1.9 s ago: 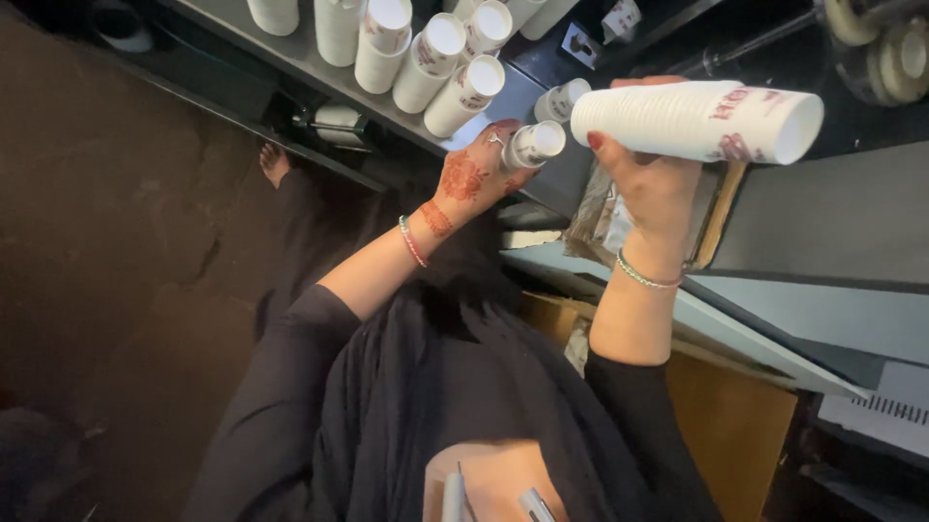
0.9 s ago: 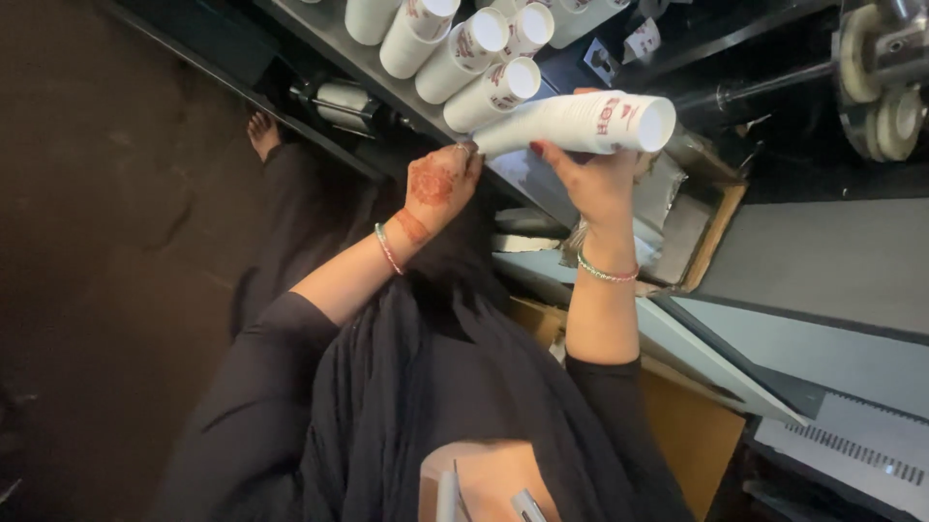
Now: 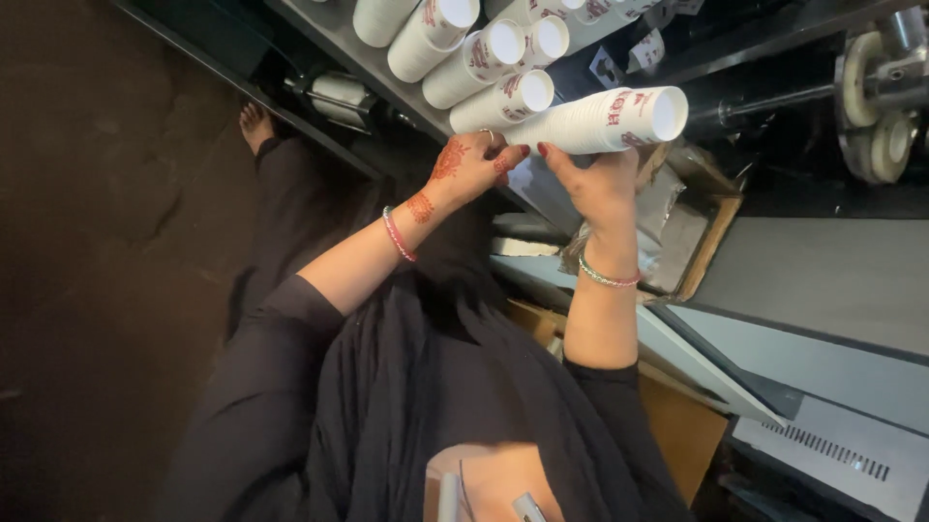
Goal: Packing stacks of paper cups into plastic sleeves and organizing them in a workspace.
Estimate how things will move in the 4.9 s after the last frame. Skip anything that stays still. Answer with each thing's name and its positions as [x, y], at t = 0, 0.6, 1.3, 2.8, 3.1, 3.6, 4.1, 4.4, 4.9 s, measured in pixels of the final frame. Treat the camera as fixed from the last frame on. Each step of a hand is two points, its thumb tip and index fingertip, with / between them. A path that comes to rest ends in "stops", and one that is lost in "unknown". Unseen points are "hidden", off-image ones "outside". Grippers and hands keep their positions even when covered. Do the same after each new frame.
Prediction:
stack of white printed paper cups: [602, 120] [648, 112] [557, 164] [606, 100] [562, 175] stops
short stack of white paper cups: [518, 136] [568, 112] [568, 112] hidden hidden hidden hidden hidden hidden
stack of white printed paper cups: hidden hidden hidden [404, 1] [404, 1] [404, 1] [404, 1] [404, 1] outside
left hand: [523, 152]/[505, 169] [503, 164]/[477, 149] [483, 150]/[468, 153] [489, 116]/[472, 141] [484, 101]/[468, 94] [526, 71]/[525, 45] [504, 76]/[514, 55] [358, 29]/[362, 22] [419, 21]/outside
right hand: [543, 149]/[562, 125] [600, 128]/[644, 115] [549, 178]/[582, 137] [553, 128]/[588, 92] [536, 192]/[564, 173] [564, 123]/[588, 100] [542, 110]/[562, 79] [524, 12]/outside outside

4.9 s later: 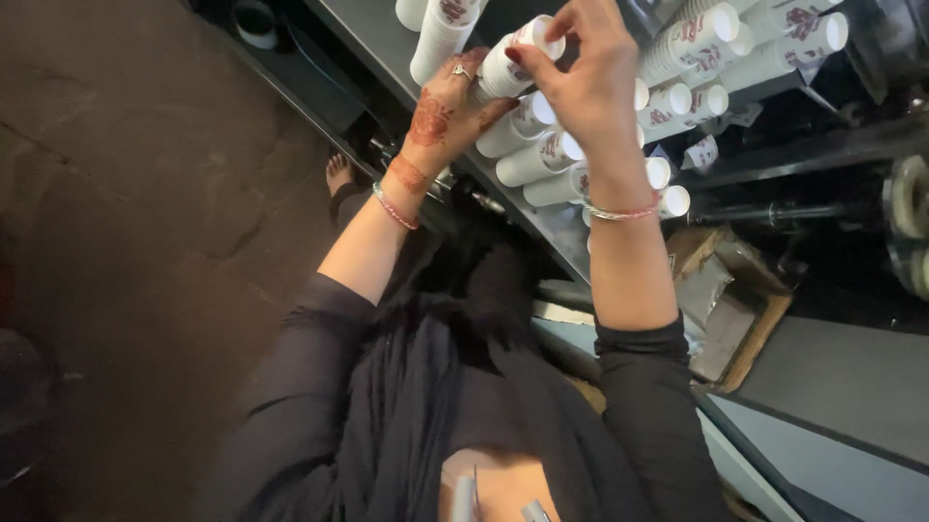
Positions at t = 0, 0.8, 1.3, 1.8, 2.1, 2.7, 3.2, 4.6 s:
stack of white printed paper cups: [515, 61] [505, 66] [494, 77] [492, 82] [497, 84] [494, 94] [544, 226] [634, 257]
left hand: [513, 103]/[494, 53] [504, 103]/[483, 57] [504, 102]/[487, 56] [501, 106]/[483, 62] [494, 116]/[484, 71] [485, 132]/[470, 91] [506, 249]/[505, 209] [595, 276]/[603, 240]
right hand: [516, 48]/[555, 32] [491, 86]/[517, 45] [511, 84]/[538, 22] outside outside [645, 114]/[685, 65] [590, 236]/[602, 190] [622, 280]/[659, 236]

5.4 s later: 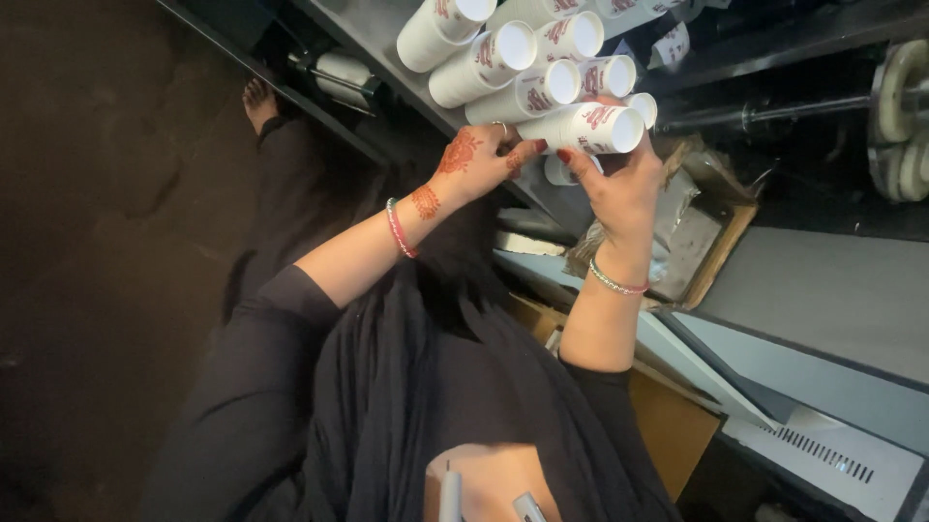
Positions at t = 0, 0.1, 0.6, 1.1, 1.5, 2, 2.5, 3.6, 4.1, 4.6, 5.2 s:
stack of white printed paper cups: [578, 129] [578, 128] [573, 143] [545, 113] [541, 102] [540, 99] [515, 95] [563, 85] stops
left hand: [542, 147]/[519, 160] [542, 150]/[520, 161] [496, 120]/[492, 120] [467, 125]/[462, 132] [505, 119]/[483, 139] [506, 120]/[489, 146] [493, 115]/[473, 145] [519, 127]/[507, 121] [531, 136]/[527, 121] [517, 128]/[516, 128] [444, 140]/[435, 104]
right hand: [560, 152]/[597, 104] [561, 153]/[597, 106] [573, 166]/[609, 120] [545, 131]/[578, 91] [536, 121]/[569, 81] [529, 108]/[564, 78] [637, 112]/[689, 81] outside unknown

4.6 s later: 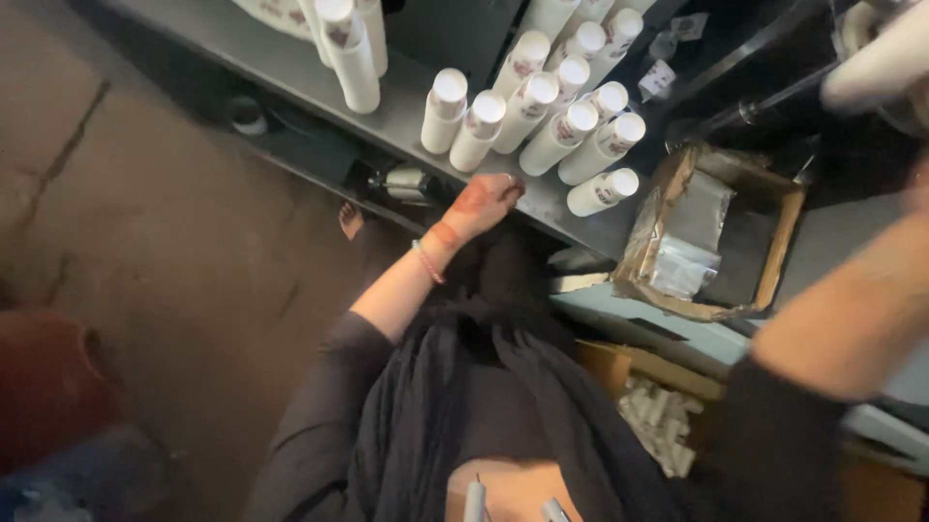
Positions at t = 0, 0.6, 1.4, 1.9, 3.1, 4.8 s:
stack of white printed paper cups: [601, 193] [601, 193] [601, 193] [601, 193] hidden [663, 229]
tall stack of white paper cups: hidden [502, 194] [500, 171] [502, 170] [457, 164] [457, 164]
left hand: [519, 192]/[519, 192] [453, 217]/[442, 193] [469, 199]/[462, 205] [487, 196]/[484, 212] [374, 156]/[370, 160] unknown

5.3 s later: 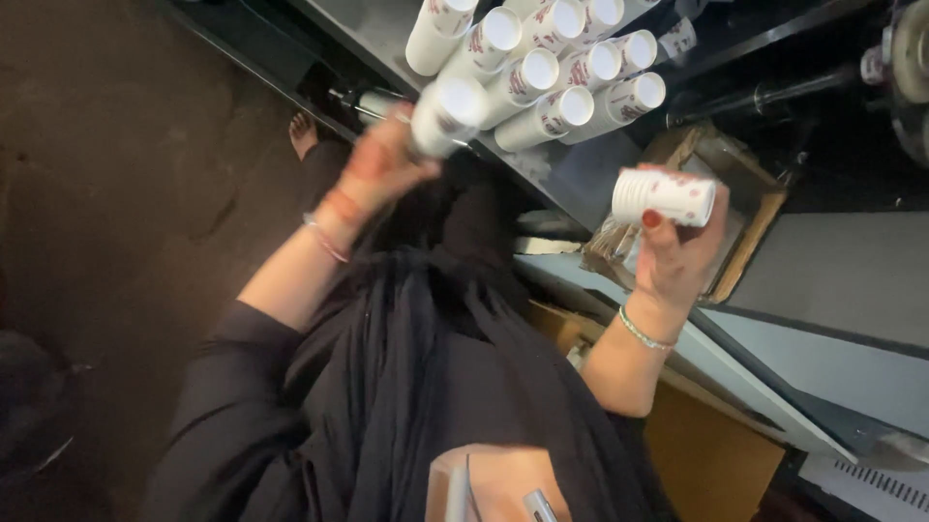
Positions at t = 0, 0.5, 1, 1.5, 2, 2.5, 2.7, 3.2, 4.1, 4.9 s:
stack of white printed paper cups: [663, 199] [566, 144] [571, 127] [558, 124] [581, 100] [501, 216] [471, 196] [386, 14] outside outside
stack of white printed paper cups: [446, 119] [515, 165] [501, 143] [489, 137] [515, 130] [617, 131] stops
clear plastic sleeve: hidden hidden hidden hidden hidden hidden hidden hidden [628, 177] [520, 199]
left hand: [438, 166]/[426, 115] [520, 191]/[510, 148] [506, 164]/[494, 158] [525, 153]/[514, 172] [527, 134]/[516, 160] [506, 222]/[493, 206] [473, 205]/[463, 170] [399, 28]/outside [487, 144]/[488, 114] [500, 165]/[504, 166]
right hand: [643, 214]/[676, 179] [549, 160]/[585, 120] [555, 145]/[592, 104] [551, 145]/[587, 104] [575, 119]/[618, 78] [487, 226]/[502, 193] [538, 211]/[537, 182] [666, 210]/[676, 195] [639, 208]/[637, 200] [549, 211]/[548, 206]

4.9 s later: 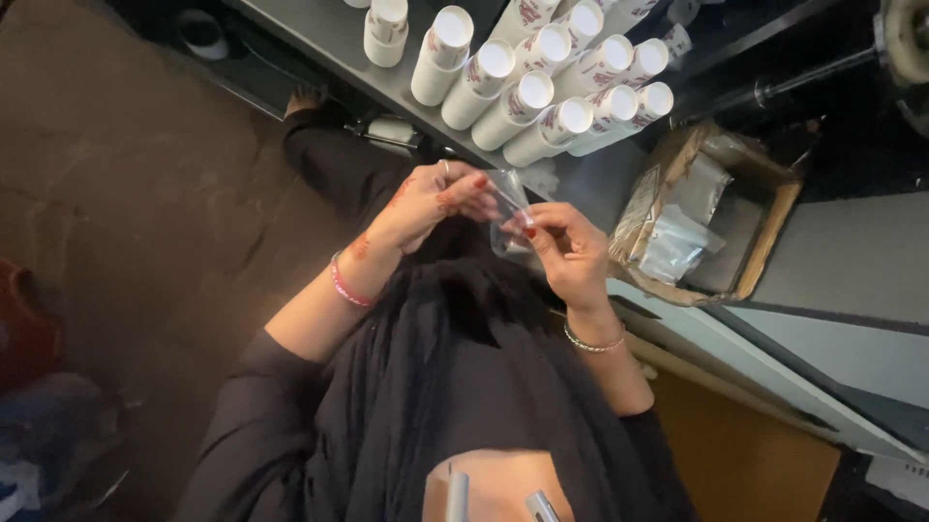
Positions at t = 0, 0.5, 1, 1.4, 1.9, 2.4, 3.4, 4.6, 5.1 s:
stack of white printed paper cups: [547, 133] [547, 133] [547, 133] [547, 133] [547, 133] [520, 196] [672, 364] hidden hidden
clear plastic sleeve: [508, 213] [490, 258] [514, 218] [518, 260] [556, 151] [537, 188] [672, 364] hidden hidden
clear plastic sleeve: hidden hidden hidden hidden hidden hidden hidden [518, 229] [502, 266]
left hand: [480, 181]/[488, 181] [494, 222]/[481, 219] [505, 207]/[523, 186] [516, 225]/[500, 240] [523, 137]/[531, 136] [493, 171]/[496, 167] [540, 204]/[536, 195] [516, 192]/[496, 202] [501, 250]/[513, 244]
right hand: [529, 224]/[528, 220] [558, 140]/[575, 132] [513, 224]/[517, 206] [515, 218]/[522, 219] [594, 130]/[597, 130] [543, 169]/[549, 154] [686, 285]/[683, 274] [595, 198]/[594, 194] [557, 150]/[577, 138]

